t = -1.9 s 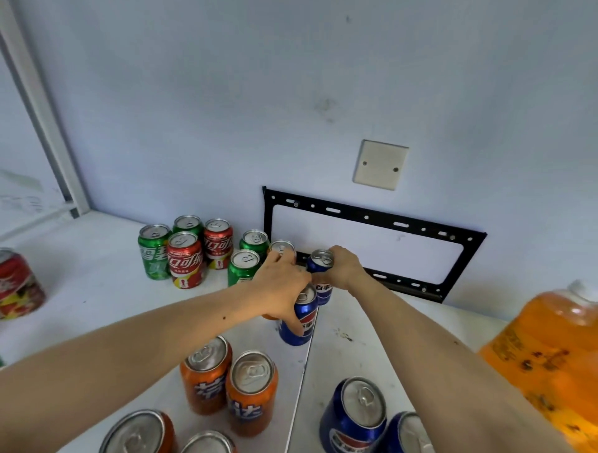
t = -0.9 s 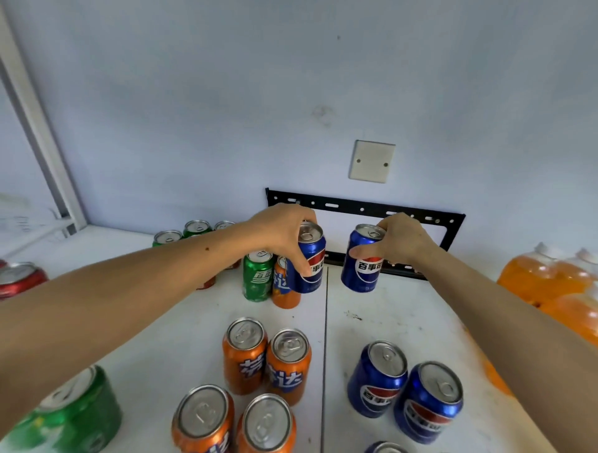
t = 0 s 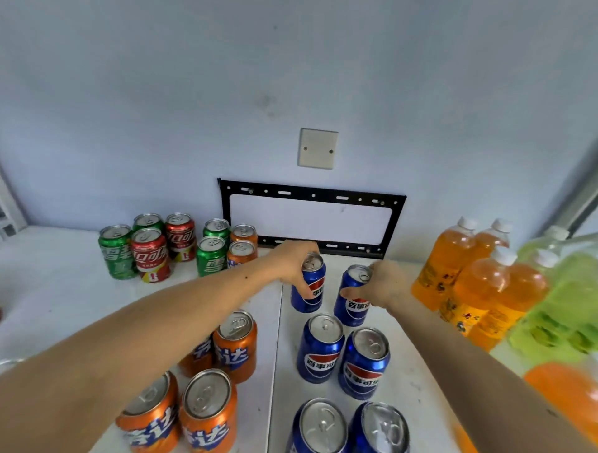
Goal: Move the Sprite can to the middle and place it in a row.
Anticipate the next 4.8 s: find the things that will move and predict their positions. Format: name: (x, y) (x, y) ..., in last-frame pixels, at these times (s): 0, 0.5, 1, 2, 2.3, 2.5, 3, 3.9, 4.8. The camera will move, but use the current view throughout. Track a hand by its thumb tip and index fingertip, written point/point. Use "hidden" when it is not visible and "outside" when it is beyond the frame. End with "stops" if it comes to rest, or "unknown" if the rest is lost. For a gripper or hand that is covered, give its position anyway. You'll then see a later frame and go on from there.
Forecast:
blue Pepsi can: (309, 283) (328, 294) (312, 302) stops
orange Fanta can: (242, 257) (242, 257) (242, 257) (226, 256) (196, 247) (189, 250) (195, 271) (205, 284) (206, 287)
orange Fanta can: (244, 237) (244, 237) (244, 237) (244, 237) (242, 245) (246, 247) (254, 272) (249, 288) (248, 291)
left hand: (313, 297)/(319, 260) (328, 312)/(340, 274) (282, 270)/(283, 236) (250, 264)/(233, 237) (223, 252)/(205, 227) (213, 254)/(194, 227) (222, 274)/(204, 247) (228, 296)/(210, 260) (223, 254)/(209, 246)
right hand: (340, 292)/(365, 282) (347, 304)/(374, 286) (301, 248)/(323, 228) (245, 214)/(260, 231) (229, 242)/(244, 237) (234, 244)/(252, 238) (248, 272)/(258, 251) (242, 294)/(251, 266) (224, 219)/(243, 217)

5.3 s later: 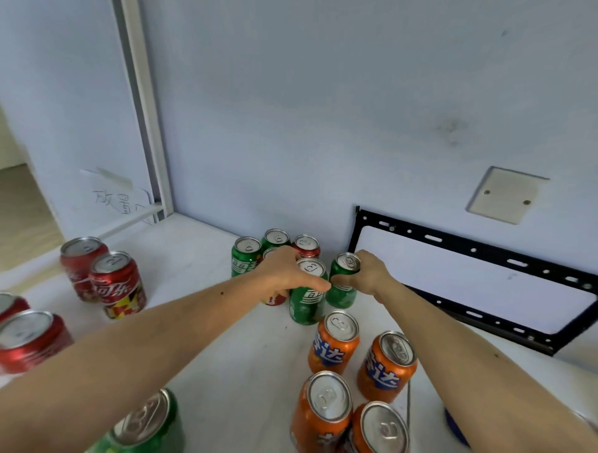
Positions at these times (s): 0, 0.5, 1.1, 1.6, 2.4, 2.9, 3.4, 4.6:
green Sprite can: (307, 292) (270, 282) (175, 312) (175, 321) stops
green Sprite can: (343, 280) (327, 276) (220, 329) (213, 342) (217, 352) stops
red Coca-Cola can: (273, 278) (273, 278) (273, 278) (273, 278) (273, 278) (274, 278) (270, 280) (160, 202)
red Coca-Cola can: (306, 248) (306, 248) (306, 248) (306, 248) (306, 248) (306, 248) (306, 262) (222, 214)
left hand: (330, 290)/(311, 271) (289, 276)/(276, 246) (176, 322)/(188, 286) (171, 338)/(188, 303) (251, 281)/(263, 241) (272, 287)/(287, 248) (268, 294)/(283, 254) (164, 212)/(174, 178)
right hand: (331, 280)/(345, 267) (316, 273)/(334, 270) (200, 325)/(237, 299) (181, 349)/(235, 315) (280, 267)/(315, 254) (304, 265)/(318, 231) (298, 268)/(308, 248) (203, 210)/(232, 194)

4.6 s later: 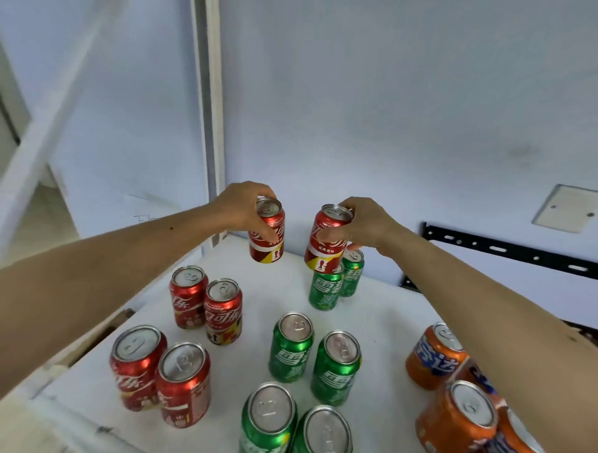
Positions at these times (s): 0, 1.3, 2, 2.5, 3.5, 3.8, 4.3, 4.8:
green Sprite can: (326, 287) (326, 287) (324, 280) (319, 281) (310, 294) stops
green Sprite can: (349, 272) (349, 272) (349, 272) (346, 270) (348, 308) stops
red Coca-Cola can: (266, 230) (213, 255) (219, 253) stops
red Coca-Cola can: (328, 238) (241, 263) (250, 264) stops
left hand: (279, 240)/(277, 207) (222, 257)/(239, 225) (329, 292)/(334, 260) (328, 294)/(321, 265) (312, 312)/(316, 281) (312, 318)/(323, 287) (309, 287)/(315, 251) (258, 251)/(262, 222)
right hand: (318, 237)/(331, 219) (236, 262)/(267, 244) (354, 271)/(357, 239) (345, 278)/(344, 252) (334, 316)/(358, 296) (327, 314)/(353, 293) (324, 293)/(351, 268) (284, 260)/(305, 237)

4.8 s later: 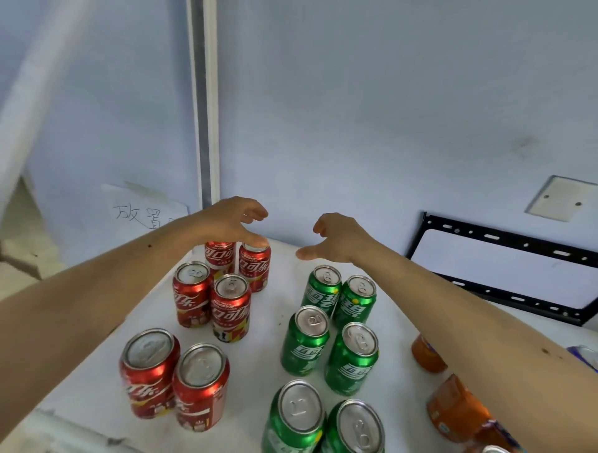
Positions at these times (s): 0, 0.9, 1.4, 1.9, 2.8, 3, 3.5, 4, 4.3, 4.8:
green Sprite can: (354, 430) (354, 430) (354, 430) (354, 430) (354, 430) (354, 430) (354, 430) (354, 430) (340, 445) (339, 445)
red Coca-Cola can: (149, 373) (149, 373) (149, 373) (149, 373) (144, 372) (152, 369) (130, 363) (122, 364) stops
red Coca-Cola can: (200, 386) (200, 386) (200, 386) (200, 386) (191, 387) (191, 386) (180, 378) (179, 383) stops
left hand: (267, 245)/(268, 214) (218, 253)/(234, 229) (225, 238)/(230, 205) (194, 297)/(209, 258) (144, 376)/(177, 313) (125, 426)/(168, 339) (109, 412)/(153, 338) (164, 401)/(203, 290) outside/(305, 358) outside/(311, 381)
right hand: (296, 254)/(314, 229) (242, 253)/(261, 240) (235, 246)/(259, 237) (211, 311)/(232, 267) (146, 402)/(187, 334) (154, 410)/(185, 340) (153, 402)/(178, 335) (243, 410)/(274, 339) outside/(351, 394) outside/(338, 395)

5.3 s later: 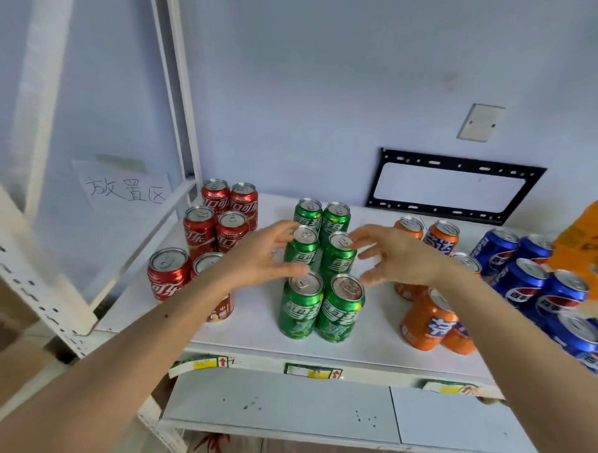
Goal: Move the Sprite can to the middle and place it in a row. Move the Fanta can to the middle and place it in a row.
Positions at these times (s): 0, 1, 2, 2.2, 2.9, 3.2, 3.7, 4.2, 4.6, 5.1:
left hand: (309, 273)/(301, 224) (309, 255)/(318, 230) (310, 231)/(308, 203) (325, 202)/(324, 169) (399, 248)/(411, 225) (412, 249)/(411, 223) (420, 231)/(407, 199) (443, 279)/(437, 251) (426, 278)/(434, 254) (473, 274)/(443, 239)
right hand: (357, 283)/(346, 240) (331, 255)/(340, 231) (327, 222)/(334, 203) (366, 193)/(376, 179) (436, 244)/(433, 223) (444, 246)/(428, 225) (451, 234)/(442, 211) (456, 273)/(452, 252) (463, 279)/(444, 256) (482, 279)/(473, 267)

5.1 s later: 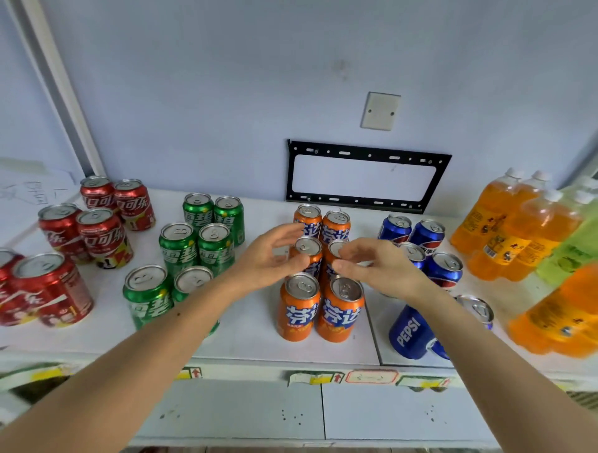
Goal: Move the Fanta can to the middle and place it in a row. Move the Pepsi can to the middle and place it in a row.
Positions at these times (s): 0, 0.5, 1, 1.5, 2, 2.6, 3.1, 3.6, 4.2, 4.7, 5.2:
blue Pepsi can: (409, 259) (409, 259) (409, 259) (409, 259) (409, 259) (409, 259) (400, 269) (397, 272) (392, 277) stops
blue Pepsi can: (442, 271) (442, 271) (442, 271) (442, 271) (442, 271) (442, 271) (437, 275) (431, 275) (426, 281) stops
blue Pepsi can: (467, 320) (467, 320) (467, 320) (473, 334) (463, 331) (456, 327) stops
orange Fanta can: (298, 306) (300, 307) (311, 310) (311, 310) (311, 310) (311, 310) (311, 310) (311, 310) (311, 310) hidden hidden
left hand: (316, 259)/(306, 226) (311, 339)/(307, 279) (354, 315)/(327, 236) (459, 353)/(420, 289) (437, 354)/(421, 292) (457, 282)/(421, 238) (421, 290)/(408, 249) (413, 289)/(414, 250) (407, 250)/(396, 212) (401, 252)/(399, 224) (398, 252)/(399, 223)
right hand: (332, 264)/(337, 253) (342, 322)/(332, 276) (403, 286)/(407, 249) (469, 337)/(460, 299) (467, 331)/(462, 298) (491, 273)/(485, 256) (433, 276)/(436, 252) (437, 277)/(434, 249) (422, 228)/(429, 217) (419, 237)/(420, 222) (419, 236)/(422, 217)

